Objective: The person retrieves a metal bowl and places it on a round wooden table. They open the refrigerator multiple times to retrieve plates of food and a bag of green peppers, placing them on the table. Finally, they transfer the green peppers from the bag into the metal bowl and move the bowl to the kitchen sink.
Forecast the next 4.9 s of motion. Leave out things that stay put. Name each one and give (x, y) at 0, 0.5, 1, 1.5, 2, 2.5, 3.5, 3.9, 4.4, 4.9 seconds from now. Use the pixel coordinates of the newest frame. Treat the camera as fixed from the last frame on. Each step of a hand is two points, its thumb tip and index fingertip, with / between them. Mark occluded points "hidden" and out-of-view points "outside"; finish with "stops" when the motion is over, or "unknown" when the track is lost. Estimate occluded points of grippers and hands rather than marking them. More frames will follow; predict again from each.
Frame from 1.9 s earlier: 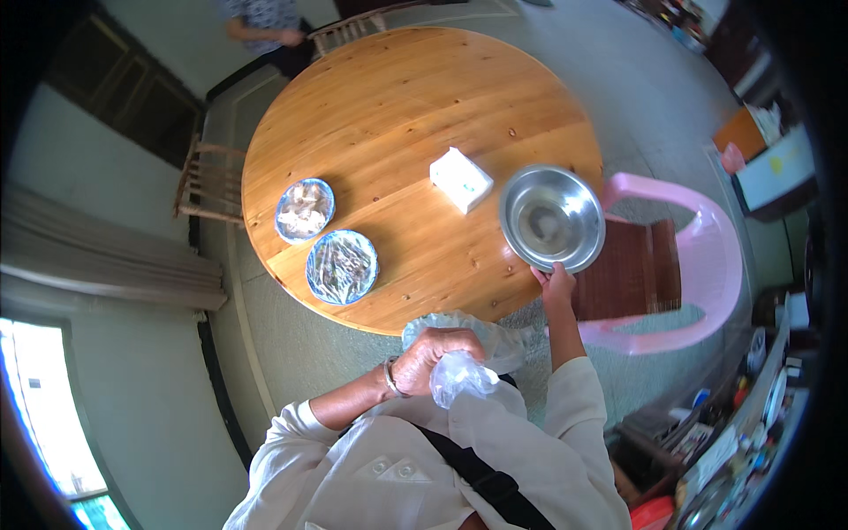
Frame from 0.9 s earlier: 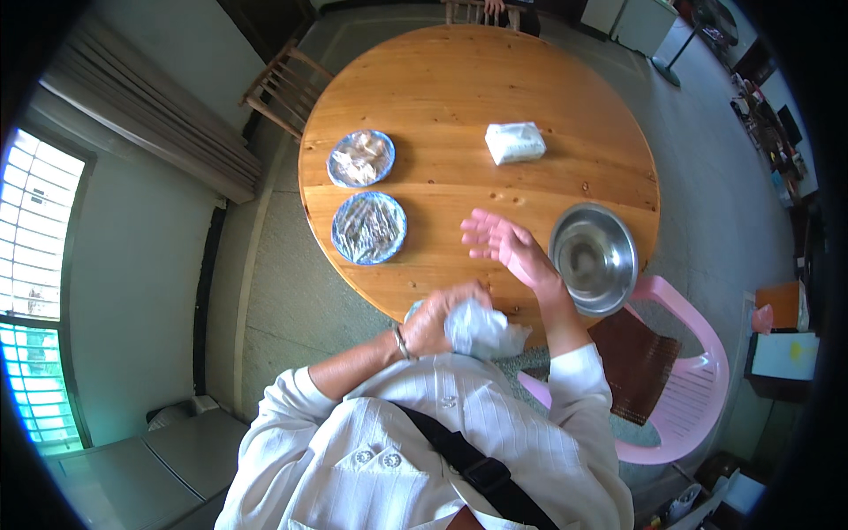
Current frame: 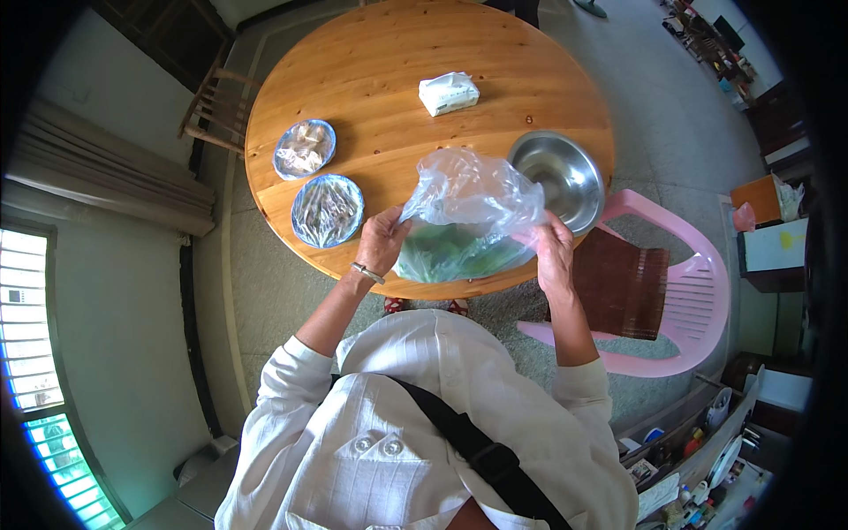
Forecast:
clear plastic bag: (466, 223) (445, 242) (459, 232) (468, 270) (470, 285) (472, 294) (572, 194) (572, 187) (587, 151) (624, 97)
green peppers: (453, 253) (437, 261) (438, 260) (445, 278) (453, 271) (454, 279) (527, 228) (554, 183) (546, 191) (553, 181)
left hand: (412, 224)/(417, 213) (422, 224)/(423, 210) (418, 218)/(420, 206) (433, 281)/(438, 259) (406, 289)/(432, 242) (402, 285)/(409, 251) (499, 193)/(499, 185) (524, 131)/(518, 155) (541, 78)/(539, 104) (535, 10)/(543, 28)
right hand: (533, 225)/(528, 207) (464, 290)/(472, 253) (503, 273)/(497, 269) (484, 320)/(484, 317) (559, 266)/(551, 242) (500, 274)/(499, 256) (582, 257)/(577, 252) (625, 208)/(610, 203) (656, 164)/(649, 182) (714, 133)/(702, 136)

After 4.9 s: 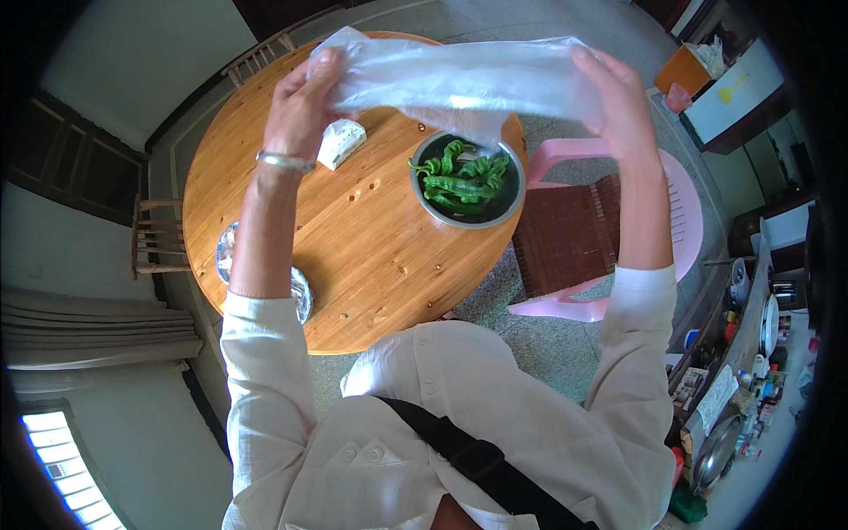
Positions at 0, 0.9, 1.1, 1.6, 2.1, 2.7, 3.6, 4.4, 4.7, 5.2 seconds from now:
metal bowl: (468, 179) (468, 179) (468, 179) (468, 179) (468, 179) (468, 179) (468, 179) (465, 174) (478, 194) (545, 273)
clear plastic bag: (457, 82) (384, 278) (367, 276) (377, 261) (395, 240) (392, 275) (401, 305) (435, 275) (444, 285) (476, 334)
green peppers: (462, 179) (462, 179) (462, 179) (462, 179) (462, 179) (462, 179) (462, 179) (459, 172) (473, 192) (543, 275)
blue-rimmed plate of small fish: (299, 295) (299, 295) (299, 295) (299, 295) (299, 295) (299, 295) (299, 295) (299, 295) (276, 295) (369, 214)
left hand: (330, 55)/(354, 62) (361, 330)/(354, 303) (354, 324)/(360, 313) (342, 310)/(346, 307) (375, 310)/(371, 302) (352, 316)/(352, 305) (353, 347)/(337, 310) (289, 335)/(285, 334) (283, 324)/(276, 319) (361, 242)/(351, 230)
right hand: (574, 57)/(565, 67) (421, 269)/(406, 242) (422, 262)/(406, 239) (441, 252)/(435, 247) (460, 221)/(451, 214) (442, 254)/(441, 228) (424, 282)/(416, 262) (486, 209)/(481, 221) (507, 233)/(512, 243) (557, 339)/(551, 337)

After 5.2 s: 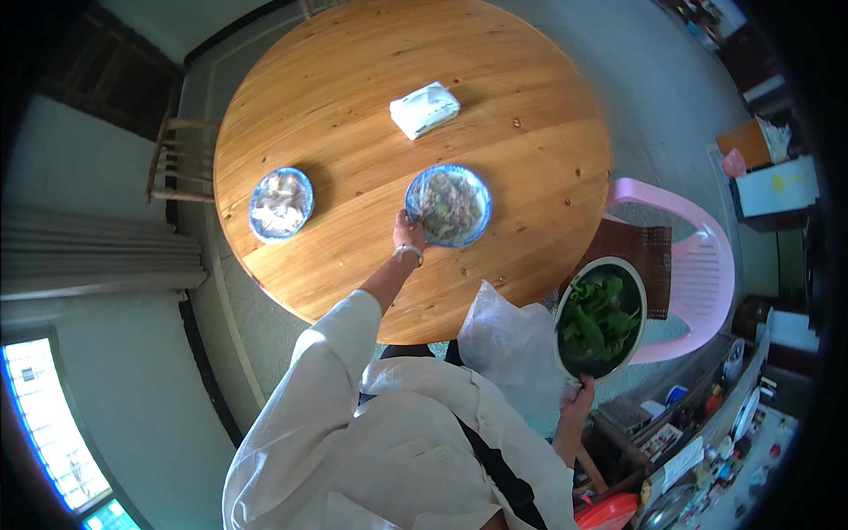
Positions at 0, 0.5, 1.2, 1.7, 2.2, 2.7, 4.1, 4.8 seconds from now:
metal bowl: (600, 319) (588, 311) (582, 305) (595, 342) (627, 386) (651, 424) (694, 430) (738, 380)
clear plastic bag: (511, 350) (503, 342) (490, 338) (502, 349) (545, 379) (578, 404) (654, 427) (708, 400)
green peppers: (596, 318) (586, 310) (580, 301) (595, 337) (628, 384) (651, 420) (694, 431) (739, 382)
blue-rimmed plate of small fish: (448, 205) (474, 179) stops
blue-rimmed plate of pale meat: (281, 204) (281, 204) (319, 214) (436, 271) (538, 248) (547, 185) (554, 139) (554, 139)
left hand: (421, 225)/(412, 208) (323, 213)/(330, 214) (316, 249)/(302, 232) (405, 290)/(399, 265) (505, 264)/(497, 235) (528, 200)/(516, 181) (694, 376)/(700, 367) (724, 380)/(735, 357)
right hand: (584, 376)/(580, 373) (569, 366)/(568, 372) (567, 358)/(563, 365) (562, 385)/(561, 393) (590, 420)/(588, 424) (608, 447)/(604, 449) (662, 446)/(660, 450) (714, 406)/(712, 414)

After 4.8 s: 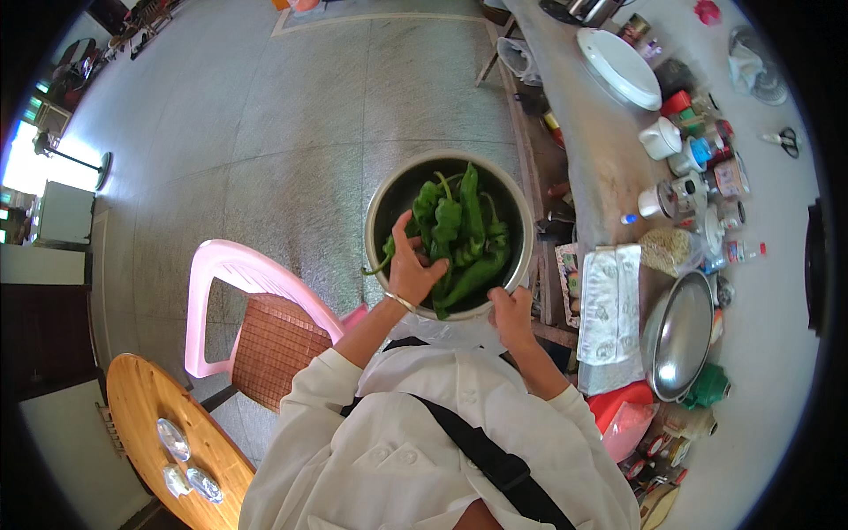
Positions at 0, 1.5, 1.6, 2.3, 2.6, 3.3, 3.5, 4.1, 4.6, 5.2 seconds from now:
metal bowl: (449, 235) outside outside outside outside outside outside outside outside outside
clear plastic bag: (450, 333) (329, 37) (333, 34) outside outside outside outside outside outside outside
green peppers: (453, 235) outside outside outside outside outside outside outside outside outside
left hand: (442, 261)/(407, 215) (297, 43)/(291, 43) (302, 40)/(296, 38) outside outside outside outside outside outside outside
right hand: (493, 289)/(503, 307) (360, 14)/(367, 16) (364, 13)/(370, 15) outside outside outside outside outside outside outside

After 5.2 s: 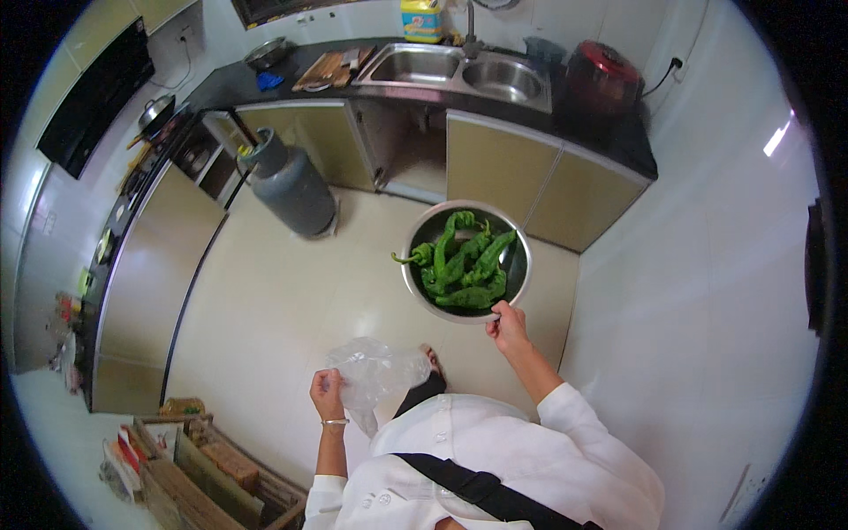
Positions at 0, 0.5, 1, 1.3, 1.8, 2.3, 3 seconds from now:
metal bowl: (466, 261) (529, 144) (538, 112) (524, 105) (444, 74) (420, 85) (413, 80)
clear plastic bag: (375, 378) (434, 252) (427, 202) (428, 199) (371, 189) (359, 177) (368, 279)
green peppers: (462, 262) (526, 144) (535, 112) (521, 104) (443, 73) (416, 84) (414, 81)
left hand: (336, 373)/(336, 377) (403, 238)/(401, 236) (414, 216)/(404, 210) (416, 218)/(405, 211) (384, 216)/(360, 211) (395, 201)/(373, 182) (406, 293)/(386, 306)
right hand: (494, 306)/(498, 314) (540, 177)/(540, 183) (544, 138)/(545, 141) (533, 129)/(533, 134) (461, 91)/(457, 94) (424, 98)/(435, 100) (350, 179)/(345, 189)

